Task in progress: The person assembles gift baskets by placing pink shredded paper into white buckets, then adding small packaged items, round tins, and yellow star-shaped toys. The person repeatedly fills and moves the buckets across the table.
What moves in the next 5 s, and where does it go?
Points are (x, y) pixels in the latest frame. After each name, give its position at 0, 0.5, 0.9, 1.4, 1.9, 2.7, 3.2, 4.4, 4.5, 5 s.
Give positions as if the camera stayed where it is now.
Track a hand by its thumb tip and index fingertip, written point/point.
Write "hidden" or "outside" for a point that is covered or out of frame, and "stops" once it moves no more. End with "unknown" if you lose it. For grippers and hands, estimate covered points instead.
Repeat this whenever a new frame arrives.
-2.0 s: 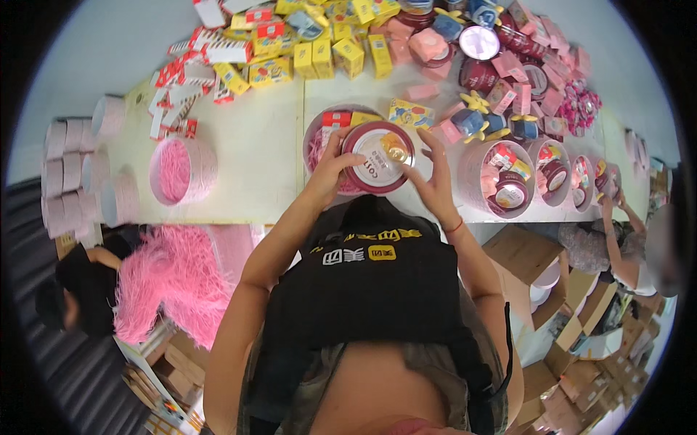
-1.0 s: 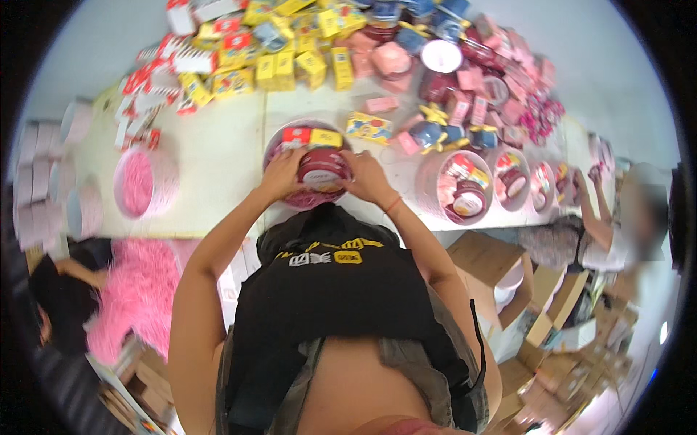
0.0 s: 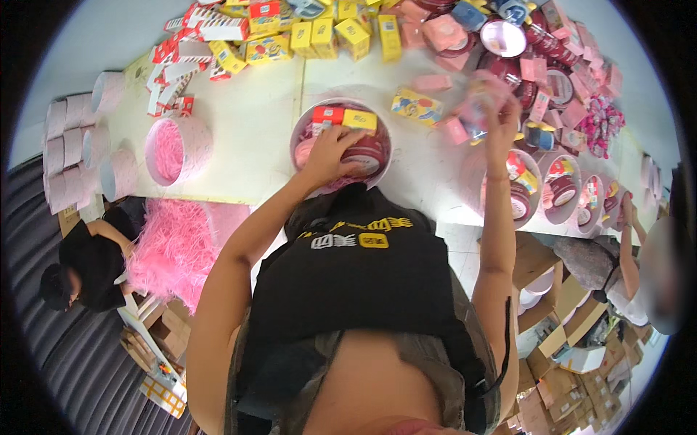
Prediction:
pink drink carton: (479, 103) (323, 174) (339, 172) (338, 169) (352, 178) stops
pink drink carton: hidden hidden hidden hidden hidden (512, 183) (501, 208) stops
pink drink carton: hidden hidden hidden hidden hidden hidden hidden (559, 195) (553, 194) (565, 212)
left hand: (357, 164)/(364, 136) (322, 178)/(317, 155) (340, 174)/(338, 152) (336, 165)/(337, 148) (356, 155)/(356, 129) (349, 169)/(349, 144) (480, 216)/(502, 196) (546, 202)/(548, 177) (542, 202)/(545, 181) (545, 212)/(550, 188)
right hand: (485, 99)/(498, 90) (338, 178)/(323, 167) (352, 168)/(351, 153) (351, 164)/(351, 160) (357, 168)/(350, 160) (509, 185)/(525, 171) (499, 209)/(505, 200) (572, 202)/(569, 184) (565, 205)/(568, 188) (553, 207)/(572, 211)

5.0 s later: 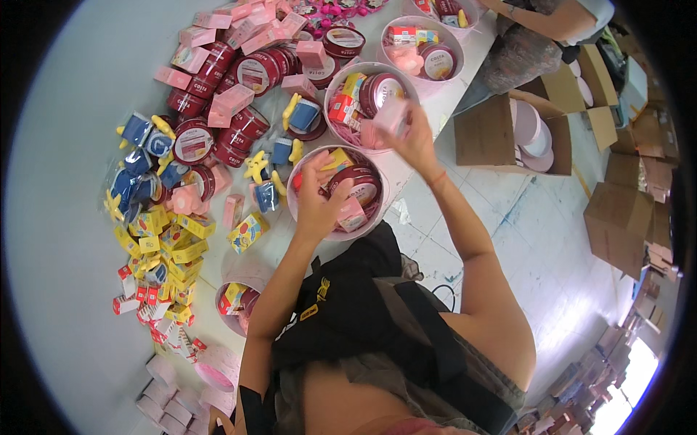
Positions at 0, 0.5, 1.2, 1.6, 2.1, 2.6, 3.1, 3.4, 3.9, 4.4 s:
pink drink carton: (234, 99) (234, 99) (230, 100) (342, 31) (436, 66) (427, 60) (430, 57) (438, 61) stops
pink drink carton: (219, 116) (219, 116) (219, 116) (219, 116) (219, 116) (219, 116) (219, 116) (219, 116) (238, 87) (472, 1)
left hand: (350, 181)/(330, 158) (313, 214)/(303, 198) (284, 236)/(276, 224) (289, 232)/(285, 223) (297, 227)/(293, 217) (293, 232)/(288, 221) (296, 232)/(289, 222) (289, 238)/(284, 229) (279, 238)/(276, 229) (280, 238)/(277, 231)
right hand: (379, 135)/(398, 101) (390, 129)/(385, 96) (252, 106)/(227, 90) (340, 41)/(337, 30) (439, 64)/(432, 59) (427, 77)/(422, 77) (428, 67)/(433, 49) (386, 38)/(388, 25) (245, 101)/(252, 75) (471, 7)/outside

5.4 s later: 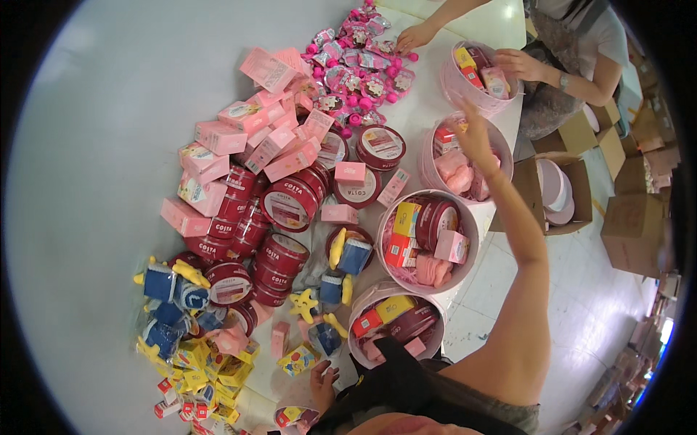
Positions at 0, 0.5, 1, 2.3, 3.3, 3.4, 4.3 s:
pale pink round bucket: (296, 414) (305, 421) (309, 406) (374, 362) (378, 367) stops
pink drink carton: (414, 348) (409, 349) (427, 284) (427, 284) (427, 284) (429, 285) (437, 318)
left hand: (329, 370)/(325, 364) (287, 423)/(274, 423) (302, 421)/(290, 412) (360, 383)/(341, 371) (364, 381)/(344, 369) (364, 382)/(344, 370) (442, 342)/(414, 323)
right hand: (448, 121)/(454, 100) (389, 356)/(383, 343) (431, 317)/(427, 305) (455, 298)/(441, 290) (448, 291)/(449, 272) (444, 287)/(458, 263) (463, 301)/(451, 297)

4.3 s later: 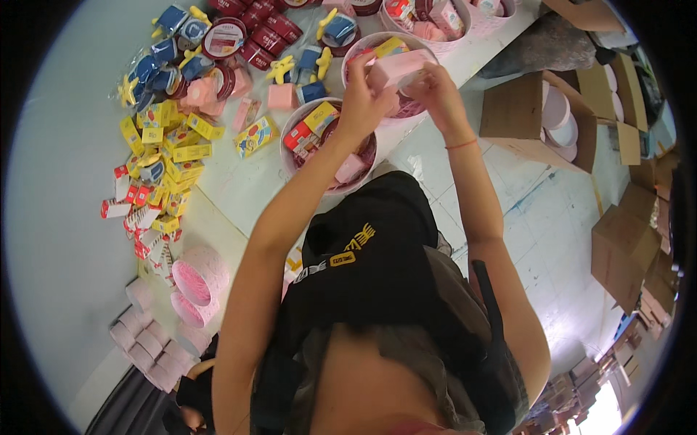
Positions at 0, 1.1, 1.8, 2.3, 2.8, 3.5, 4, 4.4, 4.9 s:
pale pink round bucket: (199, 277) (199, 277) (201, 279) (250, 218) (228, 227) stops
pink drink carton: (399, 71) (408, 96) stops
red and white carton: hidden hidden (171, 233) (171, 233) (192, 255) (206, 241) (195, 239) (195, 239) (222, 222)
yellow carton: (163, 238) (163, 238) (163, 238) (163, 238) (163, 238) (163, 238) (176, 237) (179, 243) (212, 219)
left hand: (400, 89)/(373, 55) (321, 161)/(310, 140) (226, 282)/(217, 284) (186, 223)/(177, 226) (212, 248)/(212, 256) (228, 232)/(224, 225) (187, 225)/(187, 240) (214, 233)/(188, 222) (232, 226)/(211, 212)
right hand: (429, 68)/(418, 66) (415, 103)/(425, 88) (290, 226)/(282, 220) (258, 204)/(258, 182) (216, 206)/(208, 190) (229, 226)/(221, 214) (234, 215)/(229, 201) (214, 221)/(197, 202) (238, 204)/(223, 194)

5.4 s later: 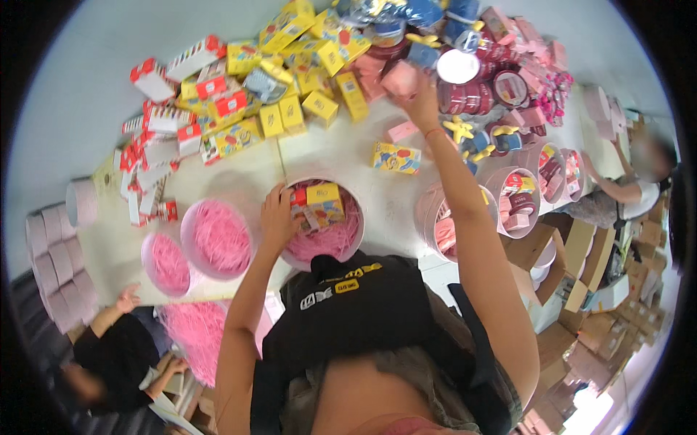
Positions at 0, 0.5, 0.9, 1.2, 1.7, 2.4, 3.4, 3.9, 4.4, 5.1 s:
pink faceted gift box: (401, 80) (311, 236) (314, 237) (306, 236) (307, 234) (309, 228) (306, 234) (300, 240) stops
round maroon Costa tin: (448, 98) (448, 98) (448, 98) (454, 97) (416, 158) (331, 227) (331, 221) (342, 219) stops
pink drink carton: hidden hidden hidden hidden hidden hidden hidden (529, 113) (519, 99) (333, 227)
left hand: (301, 217)/(293, 190) (296, 207)/(291, 185) (312, 248)/(309, 223) (301, 250)/(293, 223) (310, 251)/(296, 217) (312, 238)/(301, 208) (306, 239)/(298, 211) (285, 243)/(260, 233) (275, 246)/(254, 238) (332, 238)/(315, 217)
right hand: (396, 92)/(420, 70) (327, 247)/(315, 219) (360, 204)/(357, 178) (444, 105)/(467, 101) (420, 176)/(432, 150) (338, 214)/(329, 192) (330, 213)/(331, 211) (514, 119)/(521, 112) (525, 121)/(534, 110) (338, 234)/(325, 232)

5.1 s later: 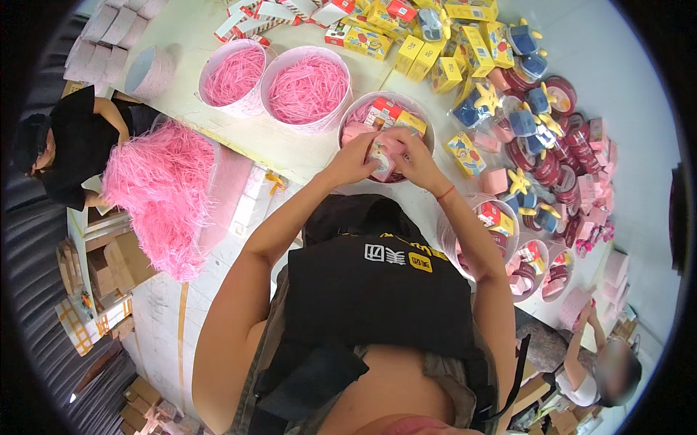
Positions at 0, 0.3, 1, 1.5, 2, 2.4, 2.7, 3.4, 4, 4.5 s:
pale pink round bucket: (480, 235) (480, 235) (480, 235) (480, 235) (485, 236) (473, 233) (497, 253) (542, 267) (557, 271) (557, 271)
pale pink round bucket: (524, 269) (524, 269) (524, 269) (524, 269) (524, 269) (522, 267) (535, 288) (566, 290) (573, 291) (573, 291)
pale pink round bucket: (386, 136) (386, 136) (386, 136) (386, 136) (384, 140) (370, 150) (397, 170) (517, 262) stops
pale pink round bucket: (306, 88) (306, 88) (306, 88) (306, 88) (306, 88) (306, 88) (306, 88) (306, 88) (333, 115) (434, 186)
pink faceted gift box: (354, 134) (354, 136) (355, 140) (347, 149) stops
pink drink carton: (384, 156) (376, 156) (372, 156) (373, 157) (375, 174) stops
left hand: (380, 160)/(381, 133) (376, 144)/(372, 129) (344, 147)/(343, 137) (340, 145)/(326, 125) (345, 155)/(331, 131) (330, 160)/(322, 133) (344, 186)/(343, 159) (492, 263)/(489, 233) (350, 145)/(354, 136) (353, 16)/(331, 4)
right hand: (393, 155)/(386, 144) (387, 150)/(387, 136) (375, 157)/(376, 140) (383, 153)/(392, 136) (501, 238)/(519, 239) (494, 255)/(499, 254) (516, 268)/(521, 268) (556, 283)/(559, 285) (457, 212)/(463, 199) (458, 215)/(463, 210)

